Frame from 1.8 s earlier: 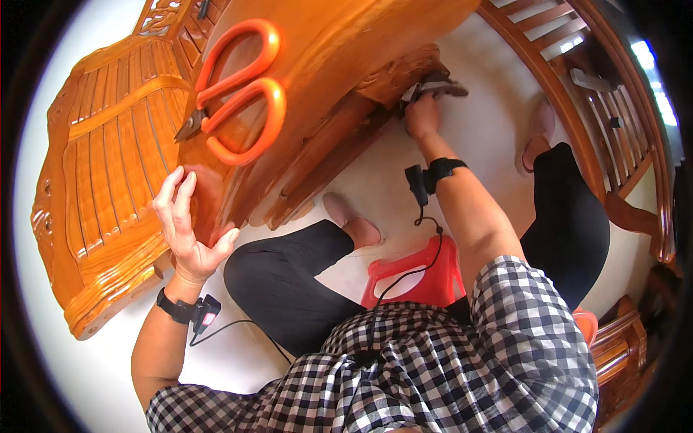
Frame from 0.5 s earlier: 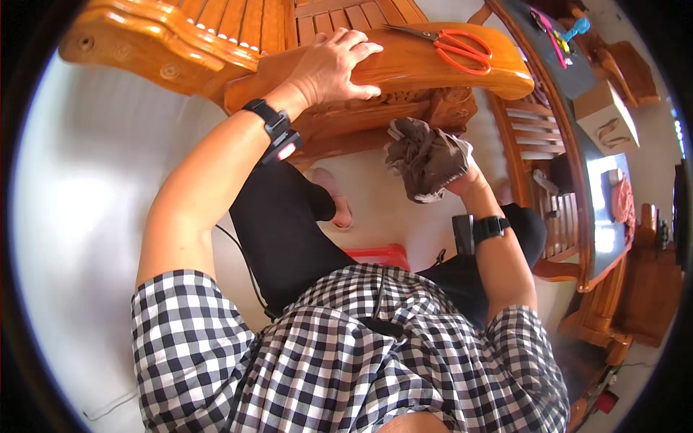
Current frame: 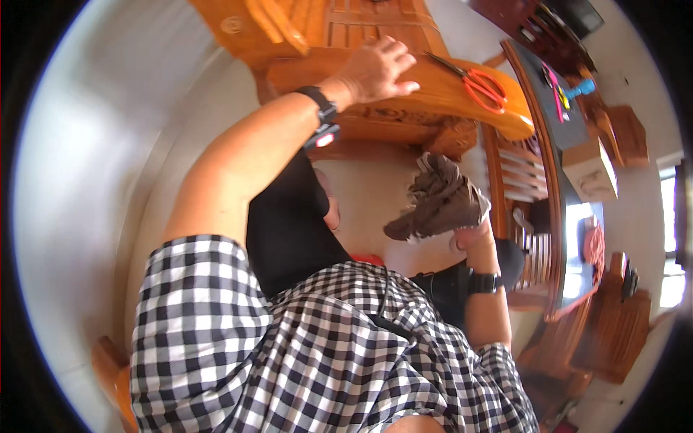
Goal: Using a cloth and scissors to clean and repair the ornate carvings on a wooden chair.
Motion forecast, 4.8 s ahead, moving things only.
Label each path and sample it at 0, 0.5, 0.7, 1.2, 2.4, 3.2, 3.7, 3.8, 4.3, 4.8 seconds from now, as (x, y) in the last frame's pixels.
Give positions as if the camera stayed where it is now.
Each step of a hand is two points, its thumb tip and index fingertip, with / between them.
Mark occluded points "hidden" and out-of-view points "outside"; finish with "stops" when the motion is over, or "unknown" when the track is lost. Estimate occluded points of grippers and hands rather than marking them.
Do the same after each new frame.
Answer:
grey-brown cloth with white trim: (442, 201) (396, 167) (344, 166) (319, 203) (266, 33) outside outside outside outside outside
left hand: (413, 86)/(413, 63) (377, 166)/(392, 170) (351, 152)/(369, 146) (301, 185)/(301, 157) (239, 19)/(242, 7) outside outside outside outside outside
right hand: (455, 204)/(449, 187) (395, 195)/(391, 170) (345, 190)/(351, 161) (319, 200)/(319, 174) (358, 135)/(357, 124) (358, 142)/(354, 127) (357, 159)/(353, 145) (352, 158)/(348, 144) (326, 172)/(319, 158) (342, 179)/(338, 167)

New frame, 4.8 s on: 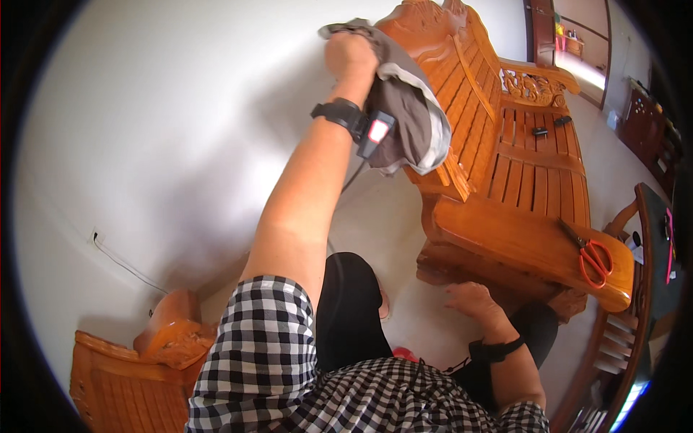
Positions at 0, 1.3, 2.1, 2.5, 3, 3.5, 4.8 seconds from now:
grey-brown cloth with white trim: (401, 100) (461, 251) (441, 204) (486, 250) (459, 237) (429, 232) (456, 227)
left hand: (377, 42)/(377, 52) (235, 308)/(262, 263) (413, 218)/(416, 214) (417, 232)/(423, 231) (432, 236)/(440, 241) (438, 214)/(441, 201) (454, 268)/(465, 258)
right hand: (454, 310)/(456, 298) (488, 211)/(475, 200) (438, 177)/(468, 146) (494, 238)/(481, 216) (475, 237)/(463, 200) (433, 225)/(420, 189) (463, 238)/(459, 210)

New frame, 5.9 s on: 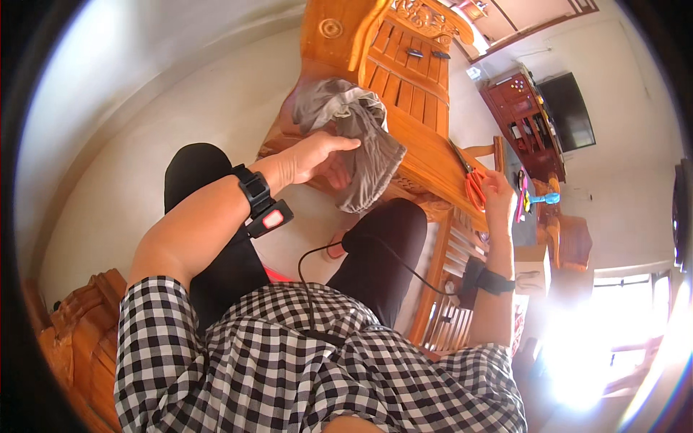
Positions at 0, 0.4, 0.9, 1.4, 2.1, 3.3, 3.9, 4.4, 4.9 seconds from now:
grey-brown cloth with white trim: (355, 132) (350, 128) (354, 126) (350, 128) (354, 135) (369, 144) (364, 141) (364, 131) (364, 121)
orange-handled scissors: (472, 180) (467, 187) (412, 147) (381, 136) (388, 137) (401, 152) (396, 158) (380, 135) (371, 130)
left hand: (359, 145)/(360, 149) (358, 141)/(360, 145) (361, 140)/(365, 157) (366, 143)/(366, 163) (366, 148)/(369, 165) (366, 159)/(369, 173) (366, 163)/(367, 177) (361, 148)/(366, 160) (363, 152)/(368, 158)
right hand: (485, 188)/(487, 170) (478, 200)/(479, 174) (429, 173)/(428, 129) (400, 151)/(391, 121) (399, 142)/(394, 122) (402, 153)/(395, 130) (408, 165)/(404, 142) (388, 137)/(390, 119) (382, 132)/(389, 129)

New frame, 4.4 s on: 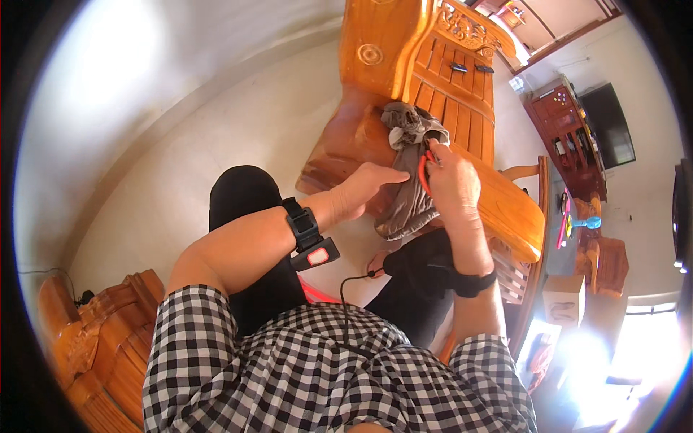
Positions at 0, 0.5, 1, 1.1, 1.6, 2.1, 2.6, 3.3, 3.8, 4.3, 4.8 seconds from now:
grey-brown cloth with white trim: (409, 160) (409, 150) (403, 163) (396, 167) (369, 155) (379, 151) (378, 142) (340, 146) (383, 48) (354, 109) (343, 120)
orange-handled scissors: (426, 165) (416, 159) (420, 167) (413, 185) (400, 153) (405, 176) (525, 231) (482, 234) (455, 232) (538, 250) (529, 253)
left hand: (406, 178)/(411, 189) (408, 182)/(412, 187) (398, 176)/(402, 181) (393, 189)/(397, 193) (365, 167)/(369, 170) (381, 142)/(354, 113) (369, 127)/(351, 96) (325, 111)/(323, 107) (375, 14)/outside (356, 88)/(355, 80) (348, 101)/(351, 97)
right hand: (434, 166)/(435, 147) (427, 162)/(434, 157) (430, 167)/(435, 154) (424, 183)/(429, 163) (408, 154)/(406, 133) (416, 185)/(418, 160) (518, 243)/(527, 234) (487, 248)/(491, 238) (459, 243)/(464, 235) (530, 254)/(545, 250) (540, 242)/(541, 251)

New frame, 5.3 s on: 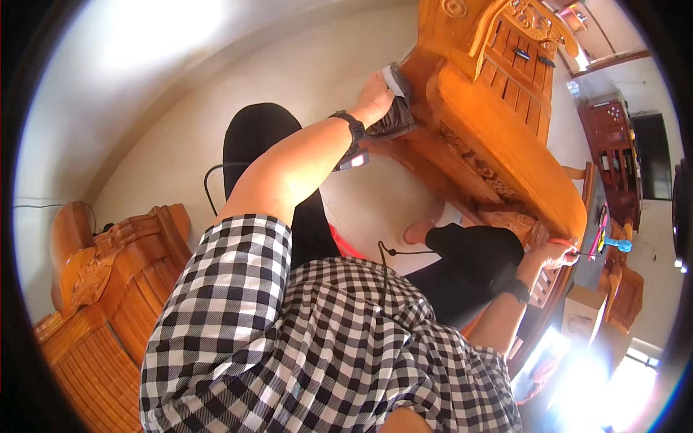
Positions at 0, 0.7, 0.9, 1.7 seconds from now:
grey-brown cloth with white trim: (395, 106) (423, 148) (415, 151) (419, 151)
orange-handled scissors: (566, 248) (555, 263) (484, 249) (439, 171)
left hand: (395, 89)/(396, 86) (421, 146)/(423, 135) (419, 130)/(416, 125) (427, 133)/(426, 130)
right hand: (580, 243)/(579, 255) (559, 258)/(571, 260) (490, 246)/(504, 229) (443, 174)/(449, 162)

